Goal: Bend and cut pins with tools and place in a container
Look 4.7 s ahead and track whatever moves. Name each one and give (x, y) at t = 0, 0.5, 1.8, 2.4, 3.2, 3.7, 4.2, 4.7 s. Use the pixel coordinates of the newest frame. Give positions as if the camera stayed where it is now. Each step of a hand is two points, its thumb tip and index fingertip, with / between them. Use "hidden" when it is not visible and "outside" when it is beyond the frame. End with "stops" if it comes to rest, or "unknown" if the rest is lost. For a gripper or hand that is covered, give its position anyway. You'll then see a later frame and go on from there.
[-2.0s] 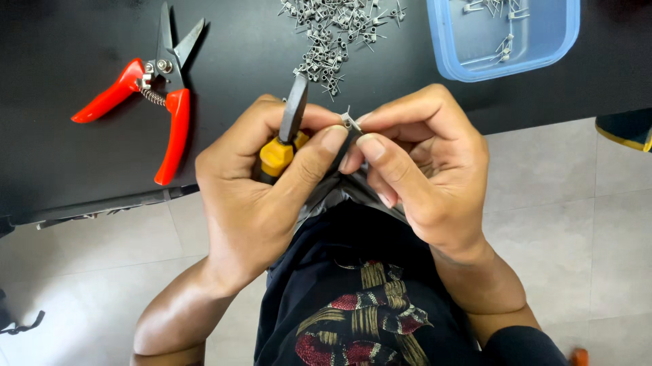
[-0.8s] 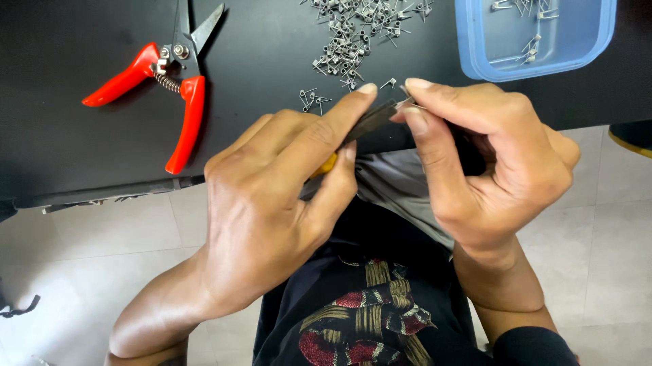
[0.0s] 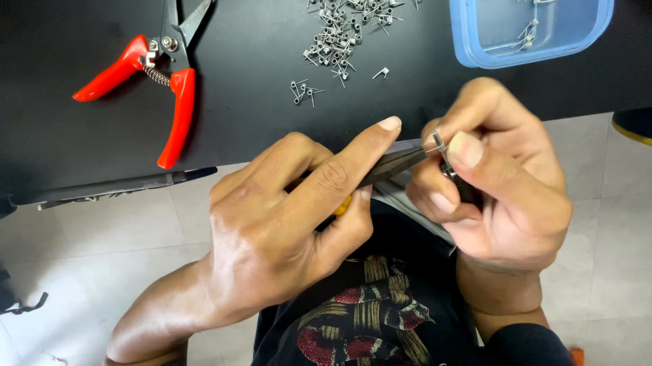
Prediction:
yellow-handled pliers: (357, 188) (338, 184) (351, 179) (373, 169) (147, 148) (358, 229) (407, 201) (390, 238)
red-handled snips: (159, 61) (159, 61) (159, 61) (159, 61) (182, 103) (405, 210) (482, 190) (446, 191)
black-handled metal rod tool: (458, 181) (454, 174) (460, 168) (460, 152) (503, 162) (503, 165) (515, 181) (516, 168)
small coiled metal pin: (439, 144) (441, 122) (455, 150) (454, 150) (532, 119) hidden hidden hidden
left hand: (347, 167)/(384, 132) (338, 168)/(370, 131) (332, 161)/(387, 125) (366, 154)/(413, 121) (200, 150)/(158, 116) (402, 264)/(409, 173) (494, 249)/(477, 152) (444, 238)/(420, 145)
right hand: (455, 143)/(449, 147) (466, 135)/(454, 125) (477, 137)/(481, 144) (477, 145)/(482, 148) (553, 132)/(525, 135) (566, 123)/(551, 137) (587, 142)/(547, 141) (584, 131)/(553, 145)

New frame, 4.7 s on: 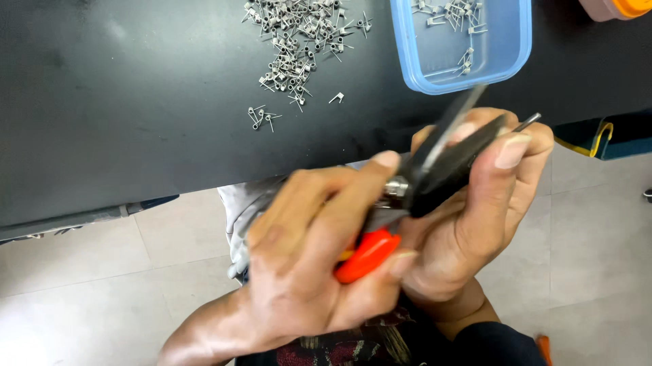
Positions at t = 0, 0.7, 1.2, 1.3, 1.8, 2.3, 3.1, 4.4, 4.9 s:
yellow-handled pliers: (346, 252) (337, 138) (325, 157) (323, 161) (309, 186) (342, 195) (338, 207) (327, 194) (315, 196)
red-handled snips: (390, 206) (134, 90) stops
black-handled metal rod tool: (458, 178) (436, 176) (408, 198) (410, 205) (445, 177) (452, 192) (436, 203) (436, 197) (438, 188)
small coiled metal pin: (337, 98) hidden hidden hidden (406, 142) (406, 152) (417, 166) (426, 171) (436, 169)
left hand: (397, 249)/(370, 160) (308, 129)/(325, 113) (374, 166)/(368, 156) (377, 182)/(373, 171) (343, 183)/(339, 148) (342, 186)/(363, 141) (342, 186)/(368, 155) (317, 178)/(372, 149) (303, 178)/(353, 147)
right hand: (510, 144)/(489, 155) (439, 131)/(443, 110) (403, 171)/(362, 148) (402, 181)/(362, 158) (407, 144)/(405, 138) (411, 154)/(422, 138) (432, 167)/(428, 169) (444, 154)/(443, 162) (457, 153)/(458, 162)

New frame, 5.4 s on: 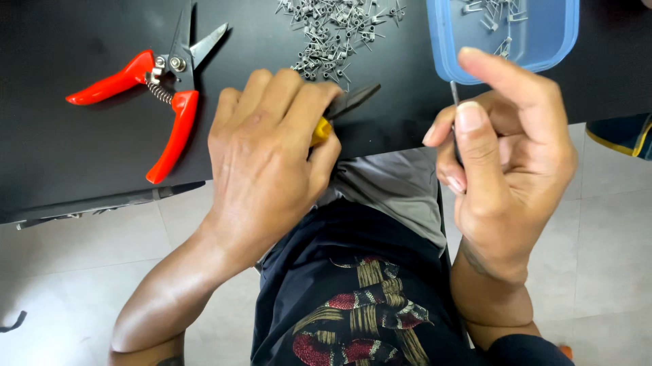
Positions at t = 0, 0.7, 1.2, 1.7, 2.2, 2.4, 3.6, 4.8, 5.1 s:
yellow-handled pliers: (325, 125) (303, 125) (323, 147) (353, 176) (354, 199) (350, 205) (347, 186) (346, 106) (333, 123)
black-handled metal rod tool: (456, 142) (388, 138) (457, 154) (468, 170) (450, 184) (459, 194) (466, 185) (481, 99) (449, 170)
small coiled metal pin: hidden (363, 112) (404, 110) (427, 119) (441, 145) (436, 158) (457, 152) hidden hidden
left hand: (318, 122)/(328, 97) (346, 113)/(339, 115) (360, 140)/(353, 97) (355, 163)/(378, 116) (357, 180)/(387, 143) (355, 183)/(385, 147) (347, 168)/(398, 144) (328, 95)/(346, 77) (380, 112)/(375, 111)
right hand: (470, 104)/(471, 64) (394, 136)/(387, 127) (409, 117)/(412, 105) (437, 130)/(447, 112) (459, 150)/(458, 143) (457, 157)/(447, 159) (472, 140)/(448, 157) (491, 99)/(500, 48) (408, 135)/(411, 129)

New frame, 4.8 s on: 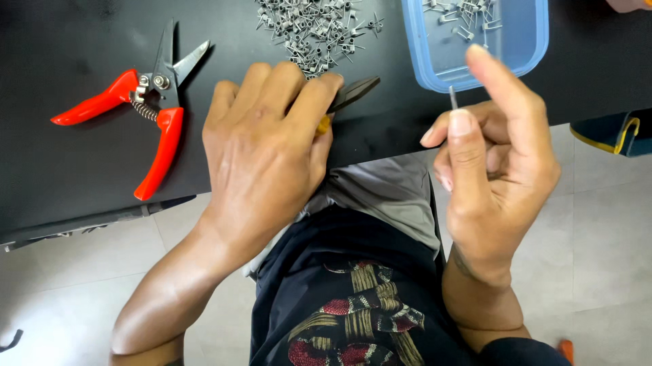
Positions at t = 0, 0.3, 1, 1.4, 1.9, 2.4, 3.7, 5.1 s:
yellow-handled pliers: (326, 120) (310, 140) (335, 179) (349, 186) (338, 212) (331, 204) (336, 194) (273, 143)
black-handled metal rod tool: (453, 112) (427, 180) (459, 177) (470, 185) (429, 176) (433, 169) (435, 153) (422, 113)
small coiled metal pin: hidden hidden (409, 128) (420, 141) (422, 157) (433, 145) (428, 157) hidden
left hand: (309, 109)/(324, 92) (355, 128)/(351, 127) (338, 165)/(357, 118) (346, 172)/(372, 129) (358, 199)/(375, 159) (339, 187)/(358, 147) (311, 176)/(368, 139) (268, 142)/(283, 102)
right hand: (462, 112)/(469, 62) (387, 148)/(390, 142) (425, 127)/(418, 116) (426, 144)/(432, 128) (435, 161)/(438, 151) (448, 160)/(440, 147) (444, 151)/(448, 150) (433, 118)/(431, 67)

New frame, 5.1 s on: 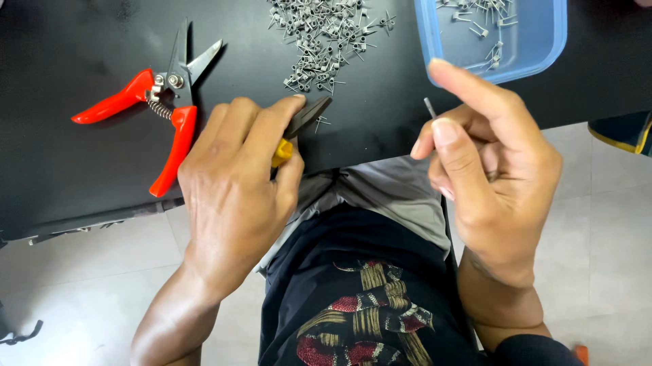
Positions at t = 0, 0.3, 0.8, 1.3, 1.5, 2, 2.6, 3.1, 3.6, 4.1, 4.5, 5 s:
yellow-handled pliers: (284, 145) (270, 143) (261, 188) (263, 200) (279, 207) (322, 192) (330, 217) (323, 216) (328, 205) (337, 209) (328, 198) (330, 205)
black-handled metal rod tool: (434, 117) (377, 138) (351, 180) (354, 184) (358, 188) (435, 189) (420, 160) (427, 204) (426, 199) (442, 205) (426, 187) (427, 177)
small coiled metal pin: hidden hidden (332, 163) (334, 171) (351, 178) (380, 143) (414, 152) (409, 163) (423, 170) (430, 176) (417, 166) (418, 187)
left hand: (279, 144)/(294, 105) (287, 126)/(282, 128) (315, 166)/(314, 167) (319, 177)/(318, 176) (334, 182)/(329, 173) (331, 178)/(345, 135) (346, 200)/(360, 161) (347, 201)/(358, 160) (323, 183)/(365, 154) (331, 188)/(374, 166) (311, 176)/(358, 147) (315, 182)/(363, 160)
right hand: (445, 121)/(443, 70) (382, 146)/(367, 110) (361, 177)/(361, 173) (365, 184)/(346, 160) (360, 184)/(343, 160) (396, 141)/(392, 132) (423, 160)/(424, 143) (424, 174)/(419, 160) (438, 175)/(443, 168) (446, 171)/(436, 174) (434, 151)/(440, 157) (440, 177)/(451, 172)

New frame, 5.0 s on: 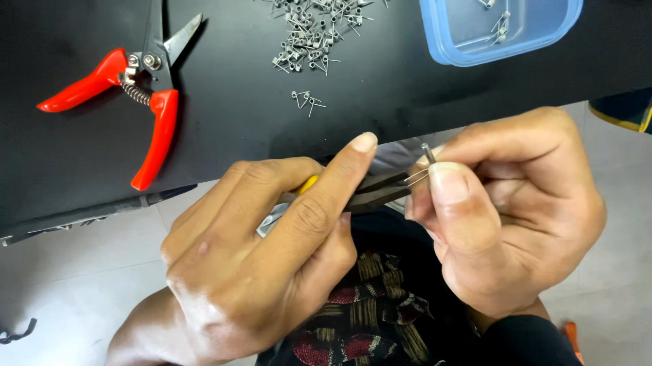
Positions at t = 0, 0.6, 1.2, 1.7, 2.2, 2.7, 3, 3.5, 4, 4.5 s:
yellow-handled pliers: (326, 195) (283, 115) (286, 170) (324, 180) (327, 204) (316, 197) (328, 187) (338, 211) (328, 190) (275, 137)
black-handled metal rod tool: (431, 163) (421, 110) (364, 157) (453, 169) (414, 163) (439, 177) (429, 180) (458, 184) (439, 136) (491, 114)
small coiled metal pin: hidden hidden (353, 153) (394, 122) (406, 140) (424, 124) (421, 143) (447, 150) (430, 142) (499, 57)
left hand: (309, 171)/(362, 145) (279, 112)/(287, 97) (340, 154)/(340, 147) (331, 166)/(347, 115) (330, 178)/(353, 140) (326, 174)/(343, 132) (329, 169)/(366, 131) (338, 180)/(379, 151) (307, 165)/(364, 125) (289, 121)/(296, 92)
right hand: (446, 162)/(457, 156) (428, 110)/(414, 69) (371, 152)/(355, 131) (400, 125)/(412, 110) (423, 143)/(421, 137) (447, 145)/(433, 126) (446, 151)/(444, 142) (463, 142)/(437, 157) (450, 136)/(460, 132) (514, 73)/(511, 60)

